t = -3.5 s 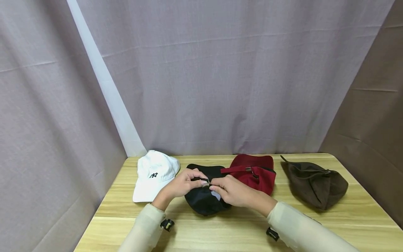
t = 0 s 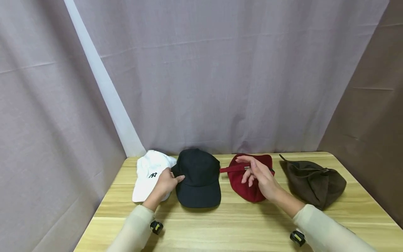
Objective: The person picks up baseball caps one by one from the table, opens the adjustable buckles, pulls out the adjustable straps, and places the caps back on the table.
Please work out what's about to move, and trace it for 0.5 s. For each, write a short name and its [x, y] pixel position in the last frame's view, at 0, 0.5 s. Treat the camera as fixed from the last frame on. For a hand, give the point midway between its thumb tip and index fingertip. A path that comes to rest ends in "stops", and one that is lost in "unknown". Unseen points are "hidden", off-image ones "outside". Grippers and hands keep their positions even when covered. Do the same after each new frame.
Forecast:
left hand: [187, 175] [198, 177]

